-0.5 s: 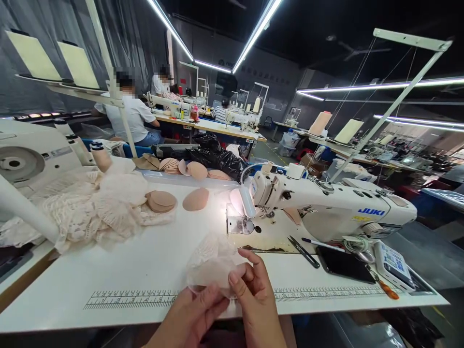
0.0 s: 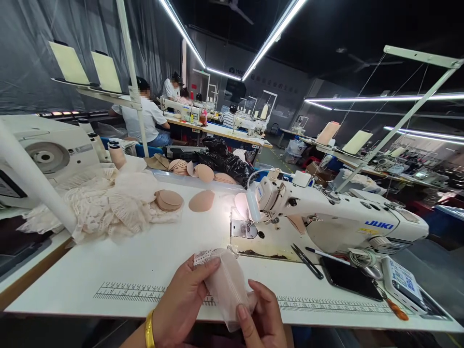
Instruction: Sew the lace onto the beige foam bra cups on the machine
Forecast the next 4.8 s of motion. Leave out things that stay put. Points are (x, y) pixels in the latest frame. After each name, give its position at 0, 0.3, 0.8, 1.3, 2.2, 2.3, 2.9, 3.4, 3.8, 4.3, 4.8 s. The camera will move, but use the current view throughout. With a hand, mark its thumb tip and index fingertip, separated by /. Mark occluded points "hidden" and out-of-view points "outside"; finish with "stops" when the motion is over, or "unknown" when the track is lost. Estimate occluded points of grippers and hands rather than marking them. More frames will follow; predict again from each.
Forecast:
beige foam bra cup with white lace: (226, 285) (240, 269) (251, 268) (250, 273) (250, 271) (250, 271) (246, 263) (244, 253) (248, 251) (249, 250) (248, 247)
left hand: (224, 254)/(223, 251) (226, 254)/(230, 254) (233, 256)/(234, 259) (238, 259)/(243, 250) (250, 241)/(252, 245) (249, 241)/(252, 245) (250, 238)/(256, 244) (229, 251)/(230, 257) (226, 253)/(238, 259) (228, 251)/(237, 258) (226, 239)/(233, 246)
right hand: (245, 297)/(248, 273) (251, 274)/(260, 254) (265, 268)/(272, 254) (260, 276)/(266, 253) (261, 271)/(266, 255) (261, 271)/(266, 254) (257, 282)/(263, 250) (256, 234)/(250, 239) (261, 237)/(250, 238) stops

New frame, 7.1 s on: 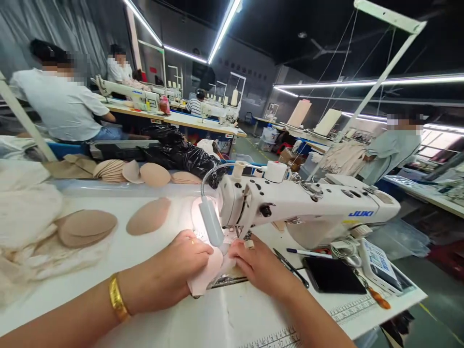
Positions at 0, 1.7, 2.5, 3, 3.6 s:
beige foam bra cup with white lace: (209, 263) (206, 247) (205, 242) (202, 232) (200, 226)
right hand: (238, 256)/(230, 259) (237, 245)/(231, 245) (237, 248)/(232, 247) (229, 266)/(223, 272) (229, 261)/(221, 264)

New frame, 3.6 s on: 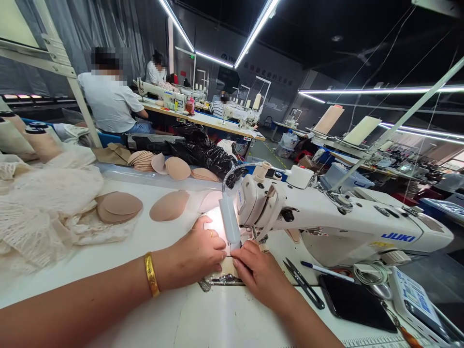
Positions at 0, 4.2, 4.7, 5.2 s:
white lace piece: hidden (7, 250) outside outside
black thread snips: (304, 284) (304, 284) (304, 284) (294, 270)
left hand: (219, 258)/(212, 262) (25, 184)/(18, 175) outside/(154, 330) outside/(179, 328)

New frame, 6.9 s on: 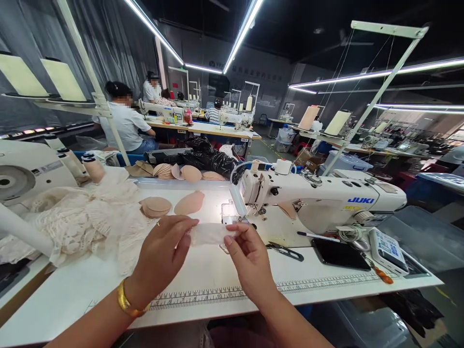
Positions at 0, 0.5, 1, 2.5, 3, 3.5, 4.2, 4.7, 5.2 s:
white lace piece: (210, 235) (211, 272) (209, 271) (219, 263) (217, 222) (217, 228) (230, 229) (232, 232) (232, 232)
beige foam bra cup: (156, 205) (156, 205) (156, 205) (199, 264) (210, 223) (212, 239) (230, 240) stops
left hand: (185, 233)/(197, 225) (198, 254)/(203, 246) (209, 244)/(211, 243) (211, 246)/(205, 252) (197, 220)/(199, 223) (204, 217)/(208, 218) (227, 247)/(223, 251) (222, 232)/(226, 243) (231, 233)/(232, 241)
right hand: (227, 237)/(226, 232) (229, 250)/(227, 248) (222, 246)/(218, 252) (222, 239)/(223, 243) (235, 230)/(227, 231) (236, 238)/(230, 246) (241, 236)/(232, 239) (248, 235)/(243, 242) (250, 239)/(243, 246)

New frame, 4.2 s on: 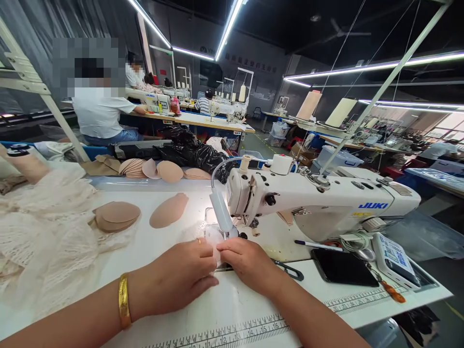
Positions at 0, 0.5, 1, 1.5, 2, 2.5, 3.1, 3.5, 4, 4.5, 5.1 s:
white lace piece: (212, 247) (215, 252) (215, 252) (214, 250) (216, 244) (214, 241) (209, 272) (171, 299) (177, 333) (185, 308) (198, 297)
beige foam bra cup: (215, 255) (217, 255) (217, 254) (217, 251) (218, 245) (215, 243) (206, 278) (168, 327) outside (181, 332) (197, 315)
left hand: (207, 274)/(200, 281) (202, 251)/(207, 266) (214, 251)/(215, 261) (220, 247)/(221, 255) (222, 240)/(223, 243) (220, 234)/(219, 238) (192, 267)/(206, 260) outside outside/(198, 291) (170, 281)/(183, 271) (199, 274)/(211, 269)
right hand: (226, 255)/(216, 258) (236, 253)/(229, 262) (237, 259)/(229, 268) (234, 254)/(224, 260) (235, 250)/(226, 251) (235, 249)/(227, 250) (205, 266)/(209, 245) (207, 286)/(211, 272) (212, 301)/(211, 261) (204, 313)/(220, 265) (212, 305)/(230, 258)

